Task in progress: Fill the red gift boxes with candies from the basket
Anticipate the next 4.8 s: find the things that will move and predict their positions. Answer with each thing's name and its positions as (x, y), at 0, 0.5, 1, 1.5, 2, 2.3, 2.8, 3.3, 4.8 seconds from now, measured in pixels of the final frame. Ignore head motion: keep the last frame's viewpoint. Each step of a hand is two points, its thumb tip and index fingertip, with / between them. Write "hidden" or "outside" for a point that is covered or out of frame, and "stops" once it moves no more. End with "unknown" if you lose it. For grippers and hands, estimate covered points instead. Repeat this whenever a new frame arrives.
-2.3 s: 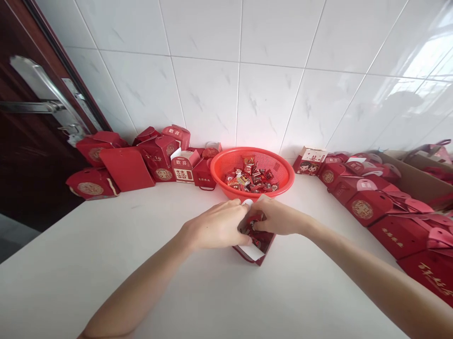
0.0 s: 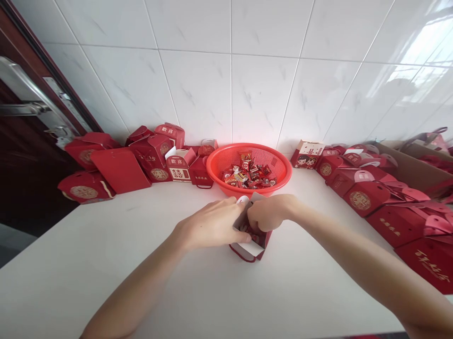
red gift box with cord handles: (251, 238) (252, 238) (251, 238) (252, 234) (254, 232) (255, 231) (259, 233) (259, 231) (276, 229)
left hand: (249, 239)/(245, 225) (248, 238)/(242, 227) (249, 238)/(242, 225) (255, 228)/(241, 219) (246, 226)/(247, 212) (249, 224)/(249, 207) (255, 225)/(257, 223) (258, 221)/(261, 209) (257, 217)/(263, 201)

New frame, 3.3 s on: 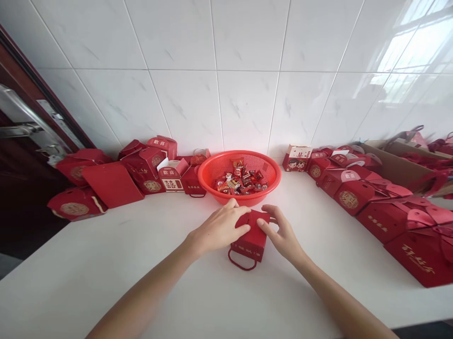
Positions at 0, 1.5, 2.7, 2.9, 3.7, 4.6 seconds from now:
red gift box with cord handles: (251, 236) (268, 232) (257, 242) (260, 237) (272, 231) (287, 229)
left hand: (249, 226)/(252, 214) (248, 223)/(254, 207) (269, 223)/(273, 197) (263, 215)/(262, 189) (274, 229)/(273, 215) (268, 223)/(269, 216)
right hand: (260, 217)/(260, 210) (272, 223)/(267, 225) (263, 214)/(258, 194) (267, 207)/(261, 191) (285, 221)/(271, 204) (302, 194)/(293, 193)

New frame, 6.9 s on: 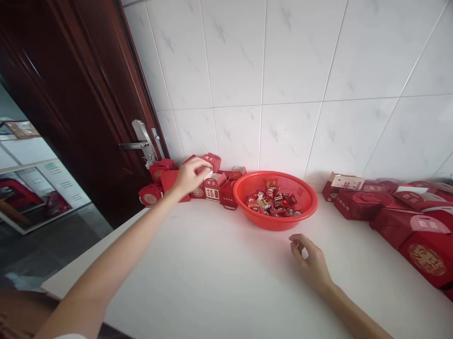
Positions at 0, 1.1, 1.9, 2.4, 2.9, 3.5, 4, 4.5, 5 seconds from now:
red gift box with gold emblem: (196, 182) (196, 182) (199, 179) (240, 208) (283, 256) (286, 256) (282, 264) (277, 267) (282, 264)
left hand: (207, 170)/(210, 170) (186, 162)/(184, 160) (203, 169)/(203, 162) (215, 176)/(215, 171) (268, 261)/(285, 278) (279, 256)/(290, 263) (290, 263)/(301, 245) (275, 240)/(286, 237) (253, 240)/(273, 240)
right hand: (294, 244)/(290, 243) (295, 245)/(290, 245) (294, 246)/(290, 248) (296, 244)/(291, 244) (299, 234)/(294, 234) (278, 264)/(285, 227) (282, 270)/(289, 223) (277, 286)/(277, 240) (302, 270)/(294, 240)

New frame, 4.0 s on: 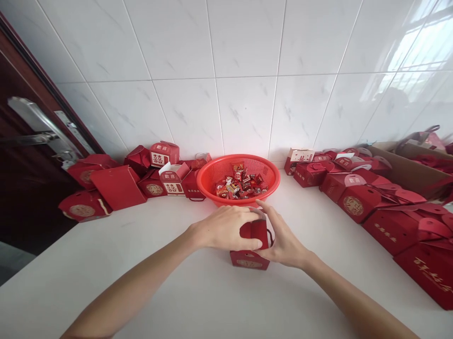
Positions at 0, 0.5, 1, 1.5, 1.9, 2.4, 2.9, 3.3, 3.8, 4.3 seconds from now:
red gift box with gold emblem: (251, 244) (246, 248) (250, 245) (252, 249) (251, 255) (243, 240) (238, 237) (236, 232) stops
left hand: (257, 242)/(267, 222) (242, 224)/(253, 218) (220, 230)/(241, 224) (260, 269)/(252, 230) (261, 282)/(249, 231) (250, 248)/(237, 219) (237, 222)/(241, 211) (231, 175)/(233, 176) (241, 176)/(241, 167) (250, 173)/(250, 165)
right hand: (252, 249)/(254, 204) (248, 266)/(244, 223) (268, 245)/(260, 219) (263, 244)/(256, 226) (267, 241)/(273, 231) (261, 219)/(256, 215) (268, 207)/(262, 213) (262, 213)/(262, 222) (261, 221)/(260, 224) (262, 223)/(260, 225)

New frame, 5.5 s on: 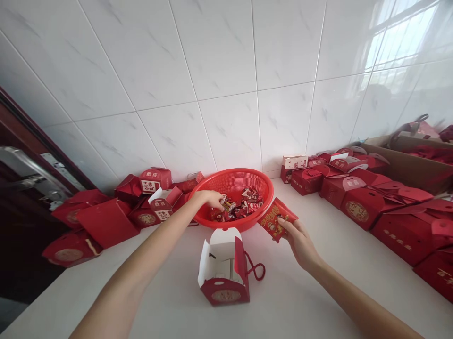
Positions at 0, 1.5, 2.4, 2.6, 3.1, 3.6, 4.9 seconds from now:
red and gold snack packet: (277, 219) (269, 237) (267, 241) stops
left hand: (227, 210)/(227, 203) (230, 189)/(229, 188) (232, 218)/(233, 212) (237, 199)/(237, 196) (238, 212)/(237, 209) (237, 222)/(240, 218) (235, 186)/(234, 187)
right hand: (278, 217)/(276, 224) (266, 229)/(263, 233) (262, 234)/(261, 239) stops

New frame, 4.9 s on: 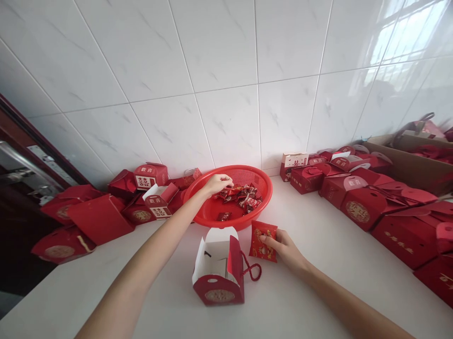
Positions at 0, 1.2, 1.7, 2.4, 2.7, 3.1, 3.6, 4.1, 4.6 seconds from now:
left hand: (232, 183)/(232, 184) (229, 213)/(232, 210) (231, 212)/(230, 205) (250, 216)/(256, 198) (251, 203)/(251, 189) (239, 187)/(241, 180) (243, 217)/(253, 206) (245, 204)/(246, 202) (251, 195)/(244, 201)

